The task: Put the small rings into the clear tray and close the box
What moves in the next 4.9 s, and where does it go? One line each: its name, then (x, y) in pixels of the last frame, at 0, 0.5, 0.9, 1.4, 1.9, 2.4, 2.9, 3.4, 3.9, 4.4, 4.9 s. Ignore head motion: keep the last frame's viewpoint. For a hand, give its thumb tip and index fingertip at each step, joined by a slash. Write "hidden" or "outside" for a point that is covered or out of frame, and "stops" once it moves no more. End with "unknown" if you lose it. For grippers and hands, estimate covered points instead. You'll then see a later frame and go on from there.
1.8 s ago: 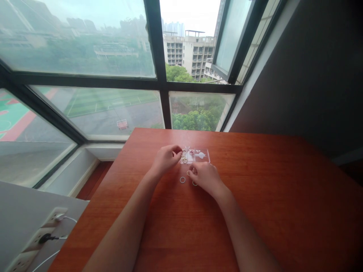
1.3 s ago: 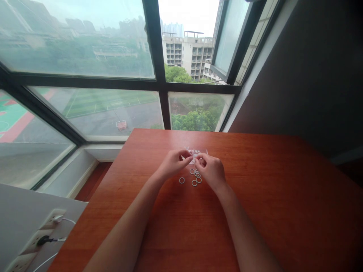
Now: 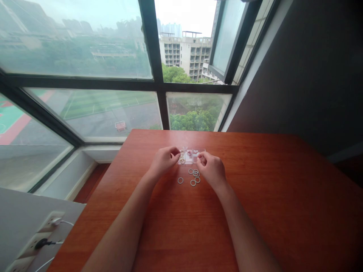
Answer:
small white ring: (196, 172) (196, 172) (196, 172) (193, 174) (193, 173) (193, 166) (192, 159) hidden hidden hidden hidden
small white ring: (195, 174) (195, 174) (195, 174) (195, 174) (195, 174) (195, 174) (195, 174) (195, 174) (195, 174) (191, 175) (193, 162)
left hand: (179, 156)/(180, 157) (179, 155)/(180, 157) (179, 155)/(180, 156) (179, 155)/(180, 156) (179, 154)/(179, 156) (180, 156)/(181, 157) (190, 160)/(191, 161) (187, 156)/(187, 157) (183, 153)/(184, 153) stops
right hand: (200, 159)/(198, 160) (201, 161)/(200, 161) (199, 168)/(200, 172) (196, 171)/(195, 175) (195, 174)/(194, 175) (195, 167)/(194, 168) (196, 160)/(197, 162) (199, 159)/(198, 160) (199, 164)/(198, 166) (194, 174)/(194, 175) (197, 163)/(196, 164)

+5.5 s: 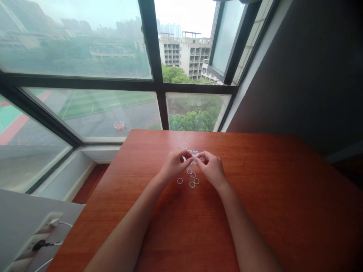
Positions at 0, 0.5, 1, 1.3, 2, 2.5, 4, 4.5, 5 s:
small white ring: (189, 172) (189, 172) (189, 172) (189, 172) (192, 168) (194, 159) hidden hidden hidden
small white ring: (193, 175) (193, 175) (193, 175) (193, 175) (193, 175) (193, 175) (195, 176) (195, 164) (193, 159)
left hand: (193, 160)/(192, 161) (185, 155)/(185, 156) (183, 154)/(183, 155) (180, 152)/(181, 153) (182, 153)/(182, 154) (194, 161)/(194, 163) (179, 152)/(180, 153) (182, 154)/(183, 155) (193, 161)/(192, 163)
right hand: (197, 159)/(197, 160) (198, 158)/(198, 159) (198, 159)/(198, 160) (193, 167)/(192, 167) (194, 167)/(194, 168) (197, 159)/(197, 159) (197, 174)/(195, 175) (196, 165)/(195, 166) (197, 160)/(196, 160)

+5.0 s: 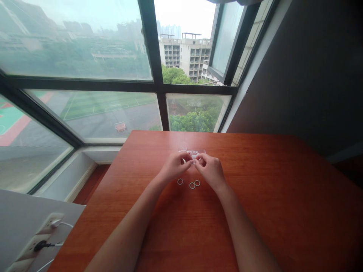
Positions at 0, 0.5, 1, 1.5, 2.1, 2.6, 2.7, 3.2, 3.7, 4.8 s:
small white ring: (197, 183) (197, 183) (197, 183) (197, 183) (194, 173) (193, 160) (193, 160) (191, 159) hidden hidden
left hand: (192, 162)/(192, 164) (189, 160)/(190, 161) (188, 157)/(188, 158) (180, 154)/(181, 155) (181, 155)/(182, 156) (193, 161)/(193, 162) (194, 162)/(193, 163) (188, 158)/(188, 159) (184, 158)/(185, 158) (181, 156)/(182, 156)
right hand: (197, 161)/(196, 161) (196, 161)/(195, 161) (198, 161)/(197, 161) (200, 177)/(198, 179) (197, 171)/(196, 172) (197, 162)/(196, 161) (197, 162)/(196, 161) (198, 161)/(196, 160) (199, 161)/(197, 160) (190, 177)/(189, 177)

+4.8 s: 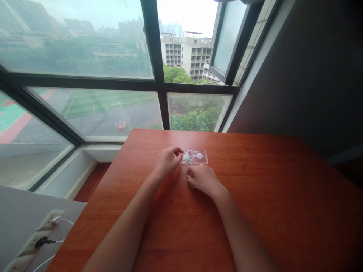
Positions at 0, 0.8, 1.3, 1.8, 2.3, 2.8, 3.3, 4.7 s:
small white ring: (187, 178) (195, 159) (193, 158) (192, 158) hidden hidden hidden hidden
small white ring: (192, 186) (192, 186) (192, 186) (192, 186) (192, 186) (193, 182) (196, 160) (193, 158)
left hand: (181, 155)/(183, 155) (195, 159)/(194, 162) (188, 157)/(189, 158) (187, 158)/(188, 160) (185, 156)/(186, 157) (183, 154)/(183, 155) (187, 155)/(187, 157) (187, 158)/(188, 159)
right hand: (190, 176)/(190, 176) (199, 159)/(198, 160) (199, 160)/(198, 159) (199, 160)/(197, 160) (198, 165)/(196, 165) (196, 181)/(194, 182) (197, 162)/(196, 161) (200, 160)/(198, 159)

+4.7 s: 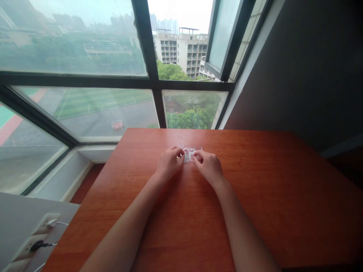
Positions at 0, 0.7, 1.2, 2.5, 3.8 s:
clear plastic box with hinged lid: (187, 155) (187, 155) (187, 155) (183, 155) (221, 150)
left hand: (183, 156)/(184, 157) (180, 154)/(180, 155) (180, 162)/(176, 145) (183, 164)/(182, 149) (182, 160)/(186, 155)
right hand: (195, 158)/(194, 157) (198, 157)/(197, 157) (202, 156)/(203, 154) (189, 162)/(182, 157) (218, 155)/(221, 153)

